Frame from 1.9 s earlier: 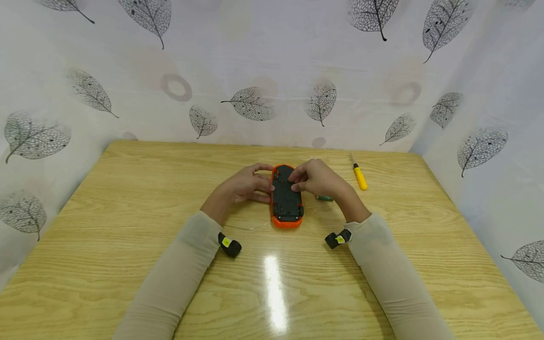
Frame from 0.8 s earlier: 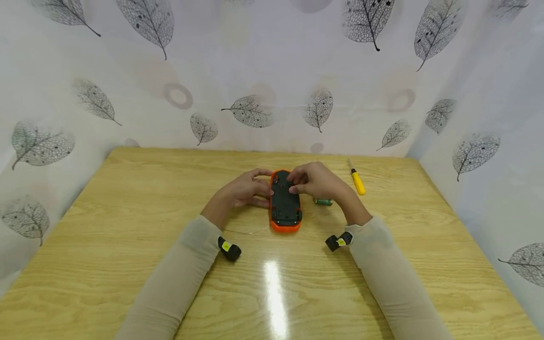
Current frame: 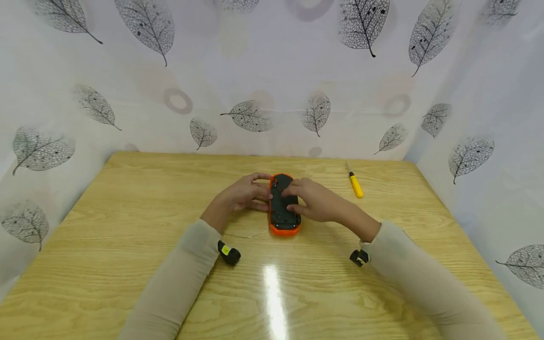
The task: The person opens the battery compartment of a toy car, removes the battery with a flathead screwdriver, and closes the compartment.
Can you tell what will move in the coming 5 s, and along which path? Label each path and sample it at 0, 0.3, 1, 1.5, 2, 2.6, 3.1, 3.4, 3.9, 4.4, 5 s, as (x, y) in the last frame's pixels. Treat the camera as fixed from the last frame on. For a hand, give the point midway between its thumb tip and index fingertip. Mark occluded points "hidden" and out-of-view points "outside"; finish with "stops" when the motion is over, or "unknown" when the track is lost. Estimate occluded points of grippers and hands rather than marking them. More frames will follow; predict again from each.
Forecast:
left hand: (271, 186) (272, 187) (272, 184) (279, 193) (276, 199) (275, 202) (274, 203) (274, 204) (270, 206) (269, 206) (266, 209)
right hand: (285, 204) (282, 214) (282, 220) (283, 220) (288, 219) (295, 216) (296, 216) (298, 216) (296, 211) (297, 210) (299, 214)

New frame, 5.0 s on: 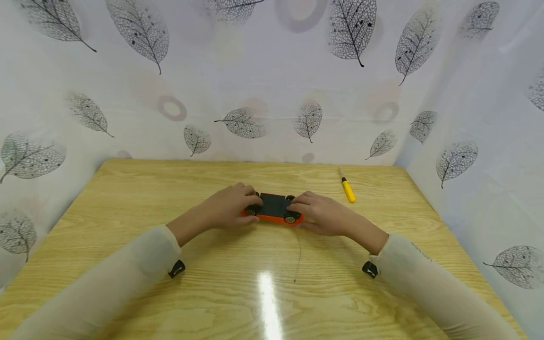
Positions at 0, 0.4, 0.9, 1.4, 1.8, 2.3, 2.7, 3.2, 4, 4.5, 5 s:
left hand: (260, 214) (258, 217) (252, 216) (249, 214) (249, 212) (247, 211) (246, 209) (245, 207) (243, 203) stops
right hand: (293, 219) (294, 216) (293, 216) (293, 214) (293, 212) (293, 209) (292, 208) (292, 207) (289, 203) (295, 202) (298, 203)

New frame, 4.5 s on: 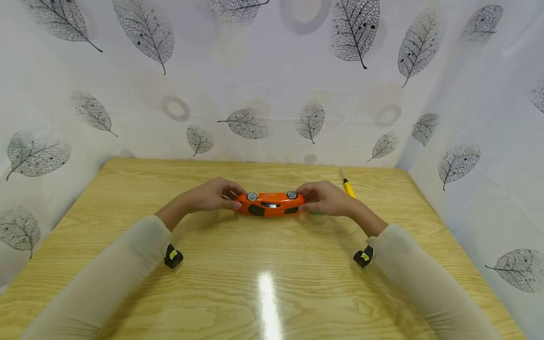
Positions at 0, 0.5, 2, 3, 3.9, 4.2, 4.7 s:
left hand: (244, 203) (241, 203) (240, 195) (242, 188) stops
right hand: (297, 203) (300, 203) (298, 194) (295, 186) stops

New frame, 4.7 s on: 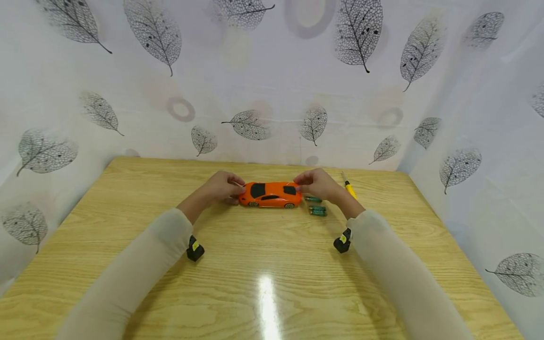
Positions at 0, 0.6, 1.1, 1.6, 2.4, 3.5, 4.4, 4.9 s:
left hand: (245, 188) (251, 192) (253, 201) (253, 202) (248, 195) (249, 190) (258, 201) (259, 201)
right hand: (295, 186) (292, 189) (287, 200) (287, 201) (286, 209) (274, 223) (274, 217) (270, 224)

